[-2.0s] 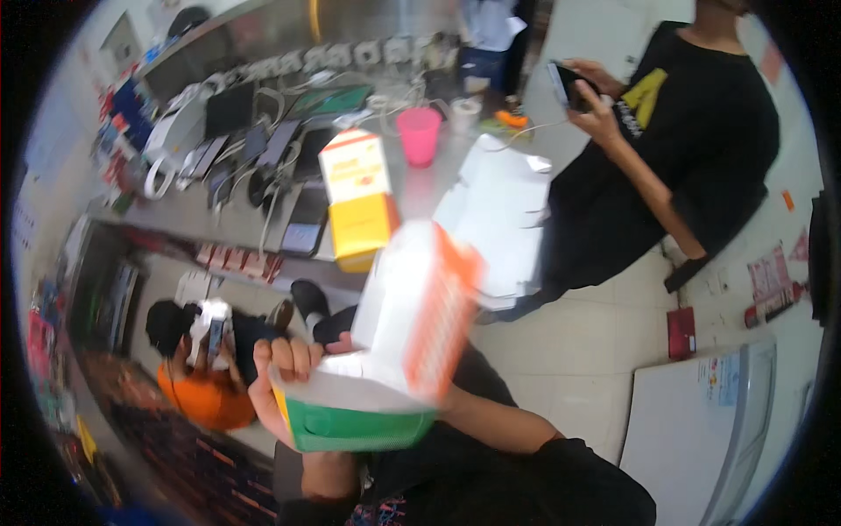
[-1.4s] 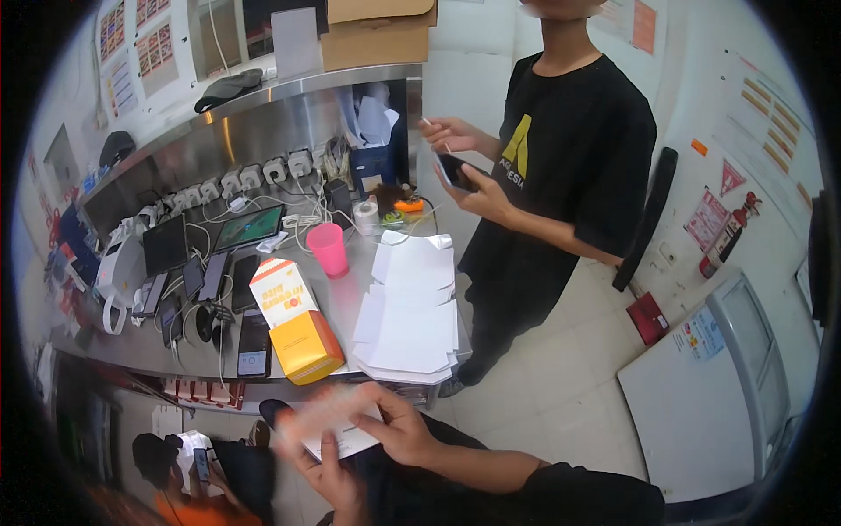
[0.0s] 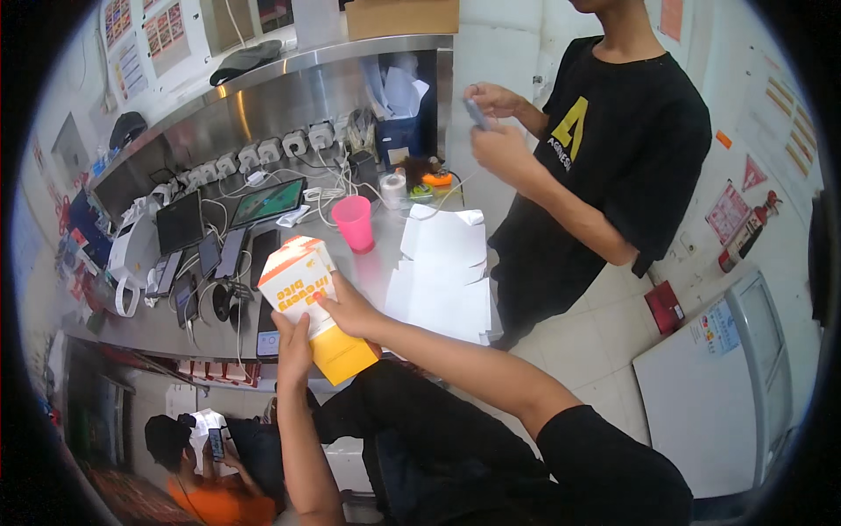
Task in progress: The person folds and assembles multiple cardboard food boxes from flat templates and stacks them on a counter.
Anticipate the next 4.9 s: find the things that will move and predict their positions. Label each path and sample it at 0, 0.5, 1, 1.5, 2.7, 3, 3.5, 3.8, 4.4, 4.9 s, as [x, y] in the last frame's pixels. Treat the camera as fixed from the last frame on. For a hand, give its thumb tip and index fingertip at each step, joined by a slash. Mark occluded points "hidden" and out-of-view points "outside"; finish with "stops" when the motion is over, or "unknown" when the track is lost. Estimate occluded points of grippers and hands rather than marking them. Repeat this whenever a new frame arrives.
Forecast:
yellow and white printed food box: [319, 316] [325, 298] [317, 298] [332, 290] [336, 299] [322, 293] [328, 291] [318, 285] stops
yellow and white printed food box: [443, 276] [443, 276] [443, 276] [443, 276] [443, 276] [443, 276] [438, 279] [430, 288] [376, 348] [399, 367]
left hand: [303, 315]/[289, 301] [316, 308]/[303, 295] [306, 297]/[291, 295] [313, 292]/[301, 283] [332, 298]/[299, 286] [343, 304]/[318, 283] [343, 299]/[322, 277] [413, 342]/[399, 323] [333, 364]/[359, 344] [383, 367]/[359, 356]
right hand: [314, 294]/[322, 273] [316, 269]/[320, 265] [309, 286]/[314, 262] [320, 267]/[329, 253] [329, 284]/[338, 271] [377, 303]/[370, 270] [448, 335]/[440, 321] [441, 305]/[446, 304] [404, 436]/[384, 405] [433, 393]/[425, 389]

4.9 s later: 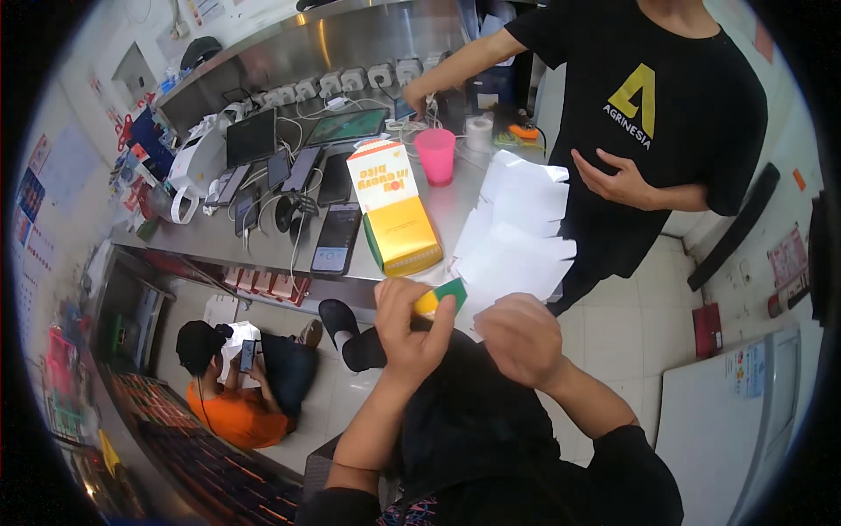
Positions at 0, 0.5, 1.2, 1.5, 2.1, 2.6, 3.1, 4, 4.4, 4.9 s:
yellow and white printed food box: [460, 300] [454, 333] [492, 219] [400, 281] [379, 365] [389, 341] [431, 377] [449, 399] [457, 397] [442, 400]
left hand: [446, 294]/[425, 278] [476, 325]/[471, 319] [525, 366]/[500, 298] [440, 308]/[446, 297] [419, 357]/[422, 338] [451, 355]/[448, 329] [472, 407]/[472, 394] [434, 356]/[436, 347] [432, 361]/[427, 358] [419, 358]/[416, 350]
right hand: [489, 333]/[483, 326] [485, 343]/[484, 322] [533, 321]/[528, 294] [489, 337]/[487, 325] [476, 333]/[470, 320] [440, 349]/[450, 324] [446, 416]/[431, 356] [469, 356]/[466, 346] [478, 352]/[476, 343] [452, 352]/[448, 345]

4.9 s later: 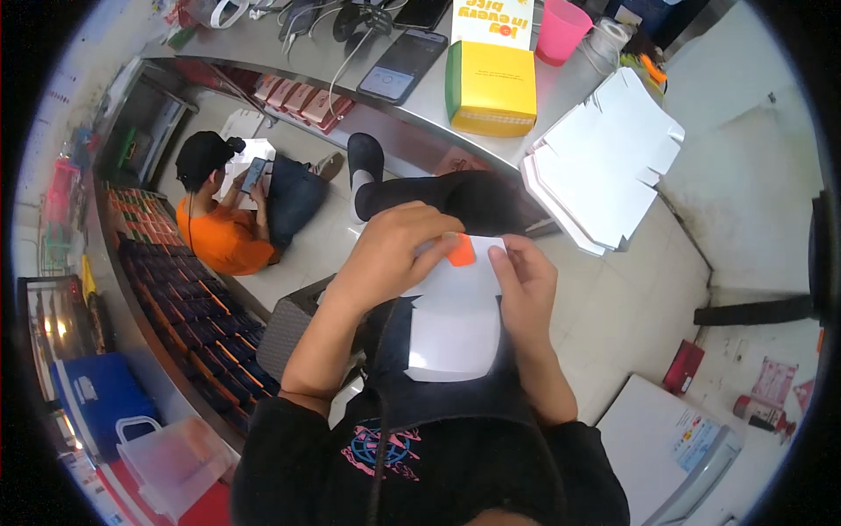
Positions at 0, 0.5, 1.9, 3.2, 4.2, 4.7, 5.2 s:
yellow and white printed food box: [455, 302] [450, 308] [448, 224] [483, 250] [493, 253] [492, 261] [508, 255]
left hand: [453, 243]/[454, 231] [453, 262]/[455, 250] [369, 219]/[397, 217] [444, 279]/[437, 261] [447, 281]/[451, 268] [452, 262]/[445, 266] [463, 275]/[464, 270]
right hand: [493, 251]/[490, 241] [476, 260]/[473, 253] [473, 257]/[517, 196] [462, 296]/[469, 285] [460, 297]/[465, 287] [463, 298]/[462, 286] [479, 290]/[479, 276]

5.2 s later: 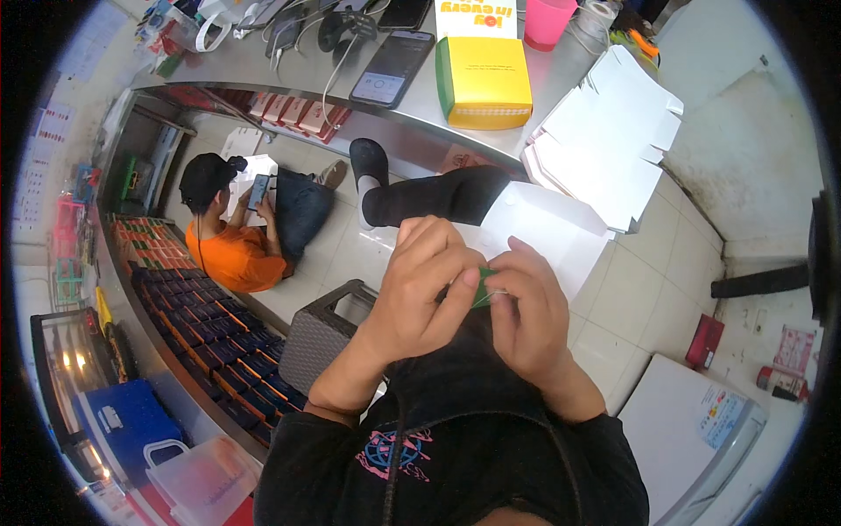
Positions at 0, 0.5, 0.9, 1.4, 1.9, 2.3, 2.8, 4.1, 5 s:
yellow and white printed food box: [519, 250] [520, 252] [517, 254] [536, 241] [542, 248] [529, 232] [523, 231] [534, 251] [545, 231]
left hand: [476, 274]/[476, 269] [497, 300]/[492, 281] [520, 298]/[493, 274] [522, 285]/[537, 269] [535, 291]/[546, 278] [492, 240]/[499, 226] [504, 254]/[501, 248] [557, 299]/[542, 276] [537, 319]/[489, 180]
right hand: [493, 287]/[492, 274] [491, 296]/[497, 287] [514, 286]/[509, 277] [526, 289]/[525, 268] [543, 283]/[547, 273] [514, 282]/[537, 243] [524, 279]/[526, 271] [533, 284]/[533, 282] [610, 255]/[612, 199]

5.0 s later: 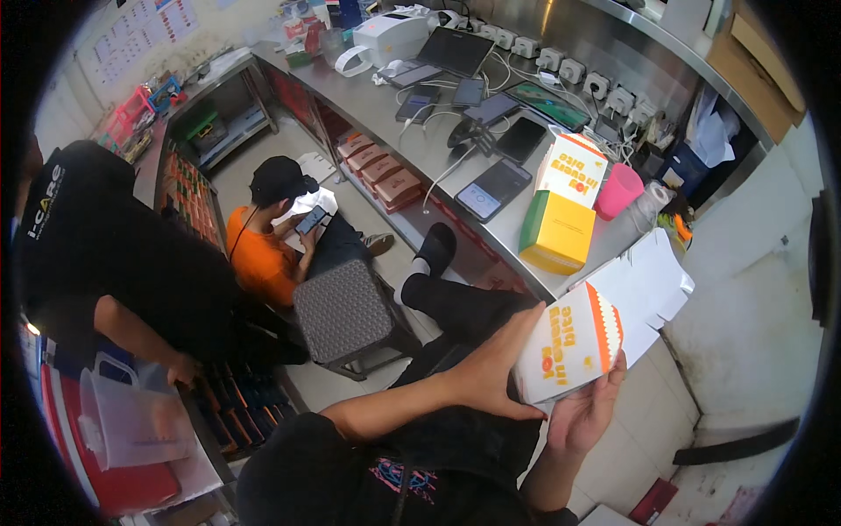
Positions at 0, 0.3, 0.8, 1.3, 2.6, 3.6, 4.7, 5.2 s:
yellow and white printed food box: [565, 352] [507, 302] [529, 309] [531, 310] [523, 342] [481, 326] [550, 380] [534, 393]
left hand: [536, 415]/[539, 306] [513, 329]/[461, 258] [521, 353]/[494, 269] [521, 353]/[502, 280] [523, 354]/[526, 294] [516, 351]/[521, 335] [471, 306]/[496, 305] [516, 358]/[529, 331]
right hand: [605, 377]/[616, 343] [501, 389]/[511, 373] [523, 375]/[524, 372] [531, 365]/[534, 363] [558, 365]/[561, 358] [534, 354]/[533, 340] [557, 377]/[549, 351] [554, 375]/[563, 352]

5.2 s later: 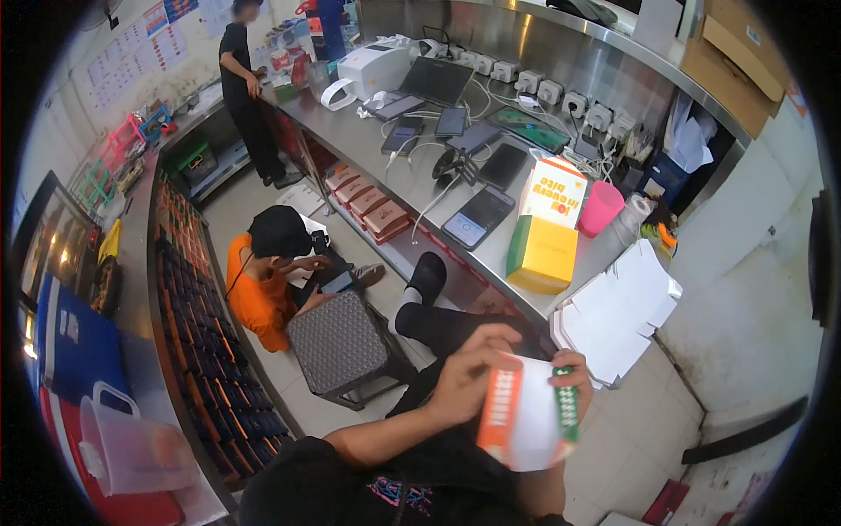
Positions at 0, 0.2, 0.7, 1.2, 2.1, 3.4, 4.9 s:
yellow and white printed food box: [530, 408] [549, 374] [564, 233] [546, 235] stops
flat white cardboard box template: [618, 309] [618, 309] [618, 309] [618, 309] [618, 309] [603, 315] [603, 346]
left hand: [509, 377]/[520, 350] [522, 374]/[532, 333] [563, 234]/[544, 198] [544, 242]/[525, 221] [545, 242]/[526, 220] [577, 369]/[584, 338] [610, 371]/[612, 361]
right hand: [548, 390]/[555, 368] [580, 370]/[567, 348] [582, 228]/[593, 204] [555, 223]/[572, 215] [570, 329]/[596, 292] [631, 320]/[626, 327] [613, 392]/[617, 379]

